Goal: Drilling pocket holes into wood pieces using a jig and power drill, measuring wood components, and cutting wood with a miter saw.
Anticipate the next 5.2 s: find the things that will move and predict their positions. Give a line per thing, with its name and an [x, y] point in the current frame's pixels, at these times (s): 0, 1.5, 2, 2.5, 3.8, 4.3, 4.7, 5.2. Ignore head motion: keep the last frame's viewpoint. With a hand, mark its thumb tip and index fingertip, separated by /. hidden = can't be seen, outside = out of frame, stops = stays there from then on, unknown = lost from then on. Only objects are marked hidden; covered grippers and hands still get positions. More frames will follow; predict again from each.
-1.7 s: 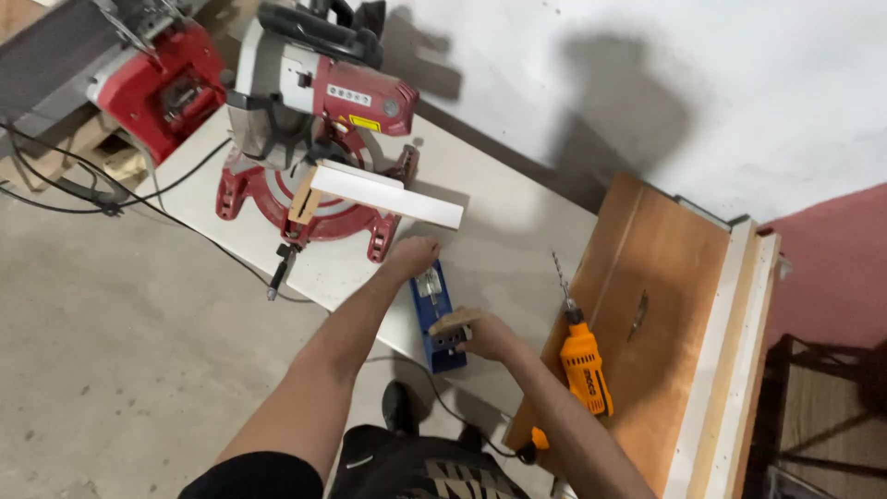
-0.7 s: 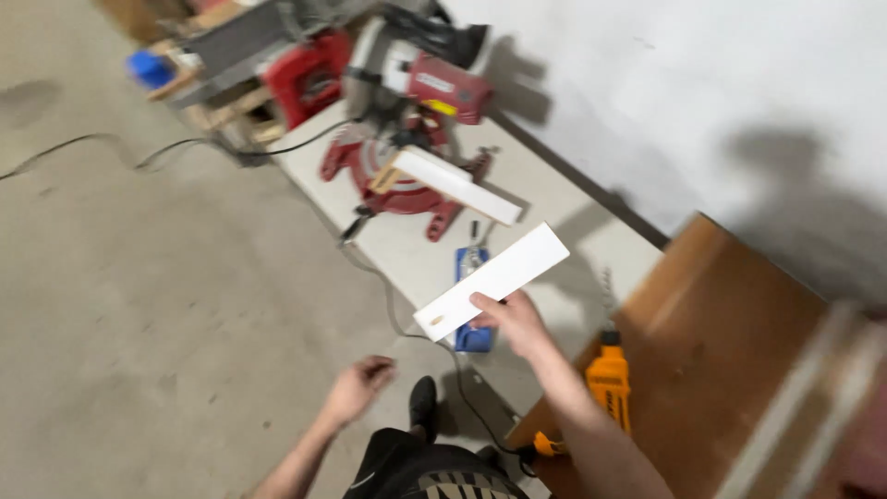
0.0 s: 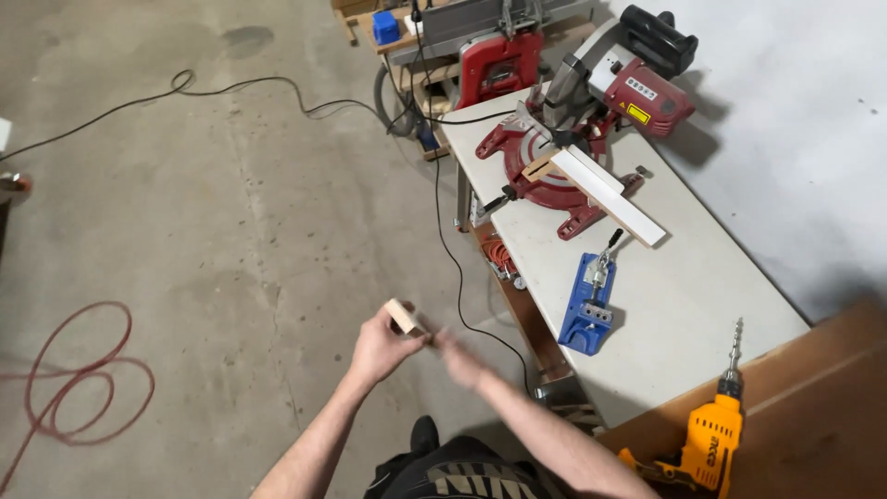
white-faced wooden board with pocket holes: [406, 319] hidden hidden hidden [633, 288] [629, 291] stops
right hand: [469, 304]/[467, 303] [587, 301]/[605, 327] [550, 306]/[553, 310] [606, 307]/[630, 330] [618, 315]/[617, 303] [606, 328]/[612, 308] [607, 325]/[610, 310] [622, 235]/[628, 230]

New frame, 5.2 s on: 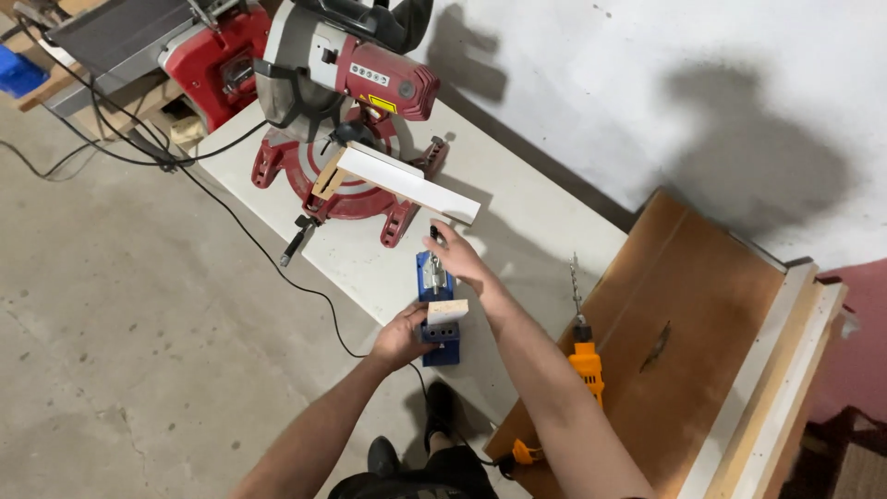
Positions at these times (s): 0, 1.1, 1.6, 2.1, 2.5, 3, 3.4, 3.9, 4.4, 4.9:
orange corded power drill: [586, 369] [581, 385] [564, 492] outside [547, 484] [517, 443] [506, 410] [475, 393] [467, 393] [477, 386]
left hand: [436, 347]/[433, 316] [415, 416]/[393, 426] outside/[556, 496] outside [519, 438]/[544, 455] [487, 391]/[513, 425] [461, 364]/[508, 391] [437, 347]/[433, 308] [447, 342]/[442, 322] [447, 342]/[446, 320]
right hand: [427, 238]/[434, 223] [557, 387]/[587, 379] outside/[605, 489] outside outside outside outside [487, 479]/[509, 491] [478, 470]/[492, 489] [485, 452]/[496, 467]

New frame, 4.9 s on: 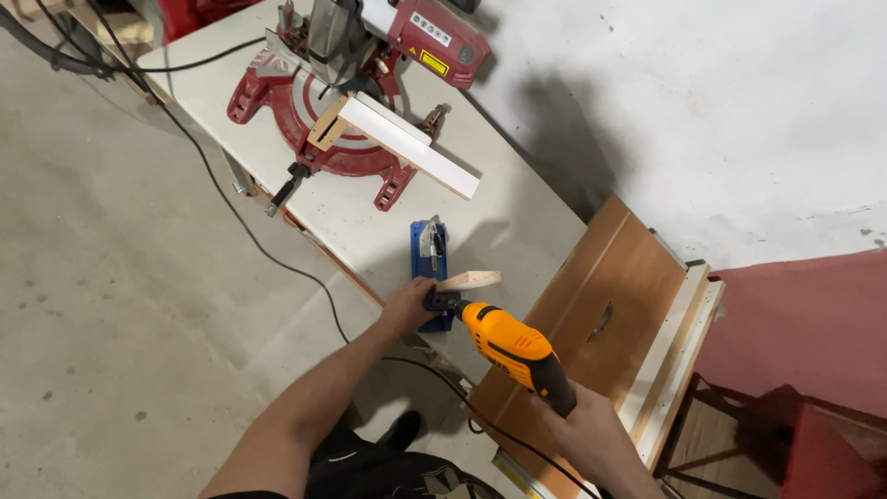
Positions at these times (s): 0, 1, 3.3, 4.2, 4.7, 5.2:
white-faced wooden board with pocket holes: [467, 281] [467, 281] [467, 281] [468, 276] [433, 235] [267, 359]
orange corded power drill: [509, 345] [502, 341] [553, 335] stops
left hand: [441, 308]/[440, 288] [440, 305]/[437, 288] [225, 414]/[205, 421] [450, 288]/[458, 273] [421, 260]/[419, 257] [262, 352]/[283, 332]
right hand: [536, 399]/[540, 412] [540, 401]/[539, 391] [543, 365]/[534, 374] [428, 241]/[440, 222] [459, 203]/[462, 196] [278, 347]/[268, 321]

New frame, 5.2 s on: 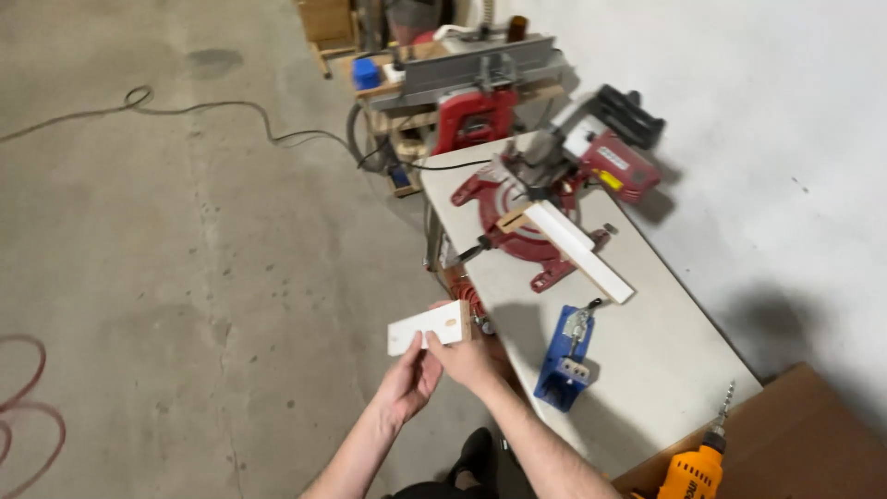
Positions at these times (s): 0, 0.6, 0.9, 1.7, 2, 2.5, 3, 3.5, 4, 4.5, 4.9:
white-faced wooden board with pocket holes: [428, 327] [393, 393] [366, 375] [470, 384] [401, 400] [359, 423] [362, 422] [563, 335] [582, 366] stops
left hand: [420, 335]/[436, 332] [351, 414]/[382, 403] [368, 390]/[366, 375] [486, 393]/[482, 381] [406, 411]/[386, 400] [359, 441]/[341, 433] [367, 463]/[346, 423] [545, 343]/[560, 333] [554, 358]/[566, 357] [569, 362]/[558, 362] [570, 366]/[556, 364]
right hand: [433, 333]/[434, 310] [383, 416]/[392, 381] [458, 426]/[460, 432] [618, 375]/[605, 384] [569, 371]/[564, 394] [568, 360]/[552, 353] [535, 341]/[545, 356] [574, 360]/[578, 383] [623, 371]/[611, 370] [608, 382]/[601, 383] [618, 349]/[621, 348]

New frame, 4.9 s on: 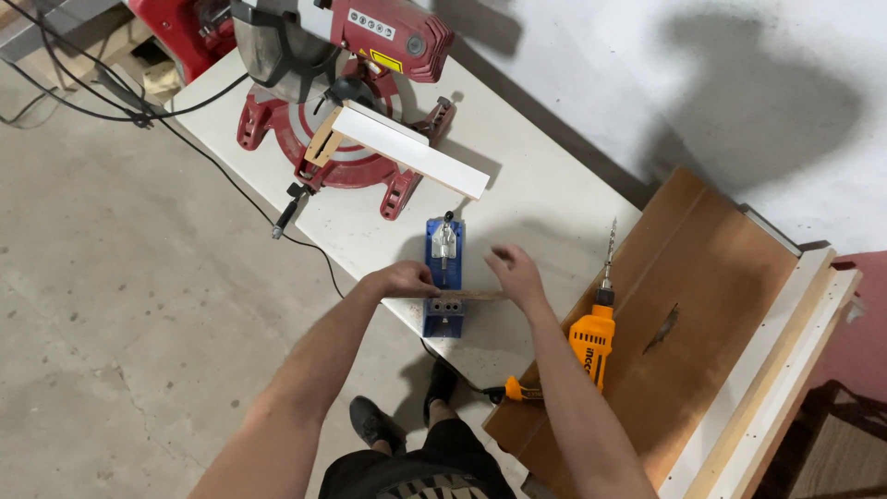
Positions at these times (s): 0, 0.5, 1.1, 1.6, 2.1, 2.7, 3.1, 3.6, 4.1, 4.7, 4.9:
orange corded power drill: [590, 349] [590, 349] [590, 349] [590, 349] [582, 353] [579, 439] [507, 440] [474, 416] [445, 409] [453, 381] [465, 369]
left hand: [441, 297]/[431, 294] [440, 293]/[430, 290] [440, 297]/[433, 293] [543, 298]/[534, 295] [619, 334]/[599, 317] [532, 425]/[556, 382] [434, 330]/[430, 284] [437, 313]/[440, 285] stops
right hand: [484, 257]/[490, 248] [439, 233]/[441, 234] [479, 268]/[481, 260] [550, 395]/[543, 392] [544, 390]/[564, 383] outside outside outside [463, 491]/outside [466, 449]/[488, 465] [482, 437]/[507, 448]

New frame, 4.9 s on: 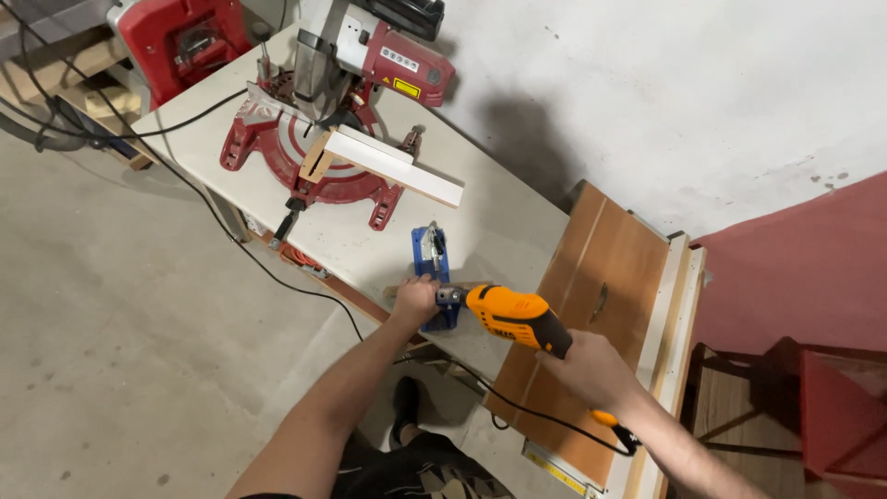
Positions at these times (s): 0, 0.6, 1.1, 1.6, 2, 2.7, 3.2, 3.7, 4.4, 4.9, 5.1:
white-faced wooden board with pocket holes: [439, 290] [439, 290] [439, 290] [439, 290] [439, 290] [439, 290] [439, 290] [439, 290] [449, 281] [454, 270] [433, 260]
orange corded power drill: [511, 316] [506, 310] [509, 308] [668, 337] [567, 324] [553, 292] stops
blue pocket hole jig with toggle clamp: [435, 279] [435, 277] [436, 276] [439, 274] [441, 271] [432, 274] [433, 275] [435, 275] [434, 273] [453, 269] [453, 269]
left hand: [436, 308]/[437, 291] [438, 308]/[440, 287] [437, 305]/[437, 286] [445, 307]/[442, 281] [435, 259]/[434, 236] [431, 239]/[432, 235] [438, 243]/[434, 226] [440, 242]/[434, 227] [435, 233]/[429, 226] [468, 292]/[444, 279] [422, 292]/[420, 278]
right hand: [541, 358]/[556, 366] [542, 348]/[558, 357] [550, 343]/[554, 341] [698, 386]/[680, 379] [568, 357]/[554, 349] [561, 318]/[551, 312] [528, 284]/[524, 272] [510, 276]/[508, 259] [491, 262]/[493, 265] [498, 253]/[503, 252] [469, 236]/[482, 225]

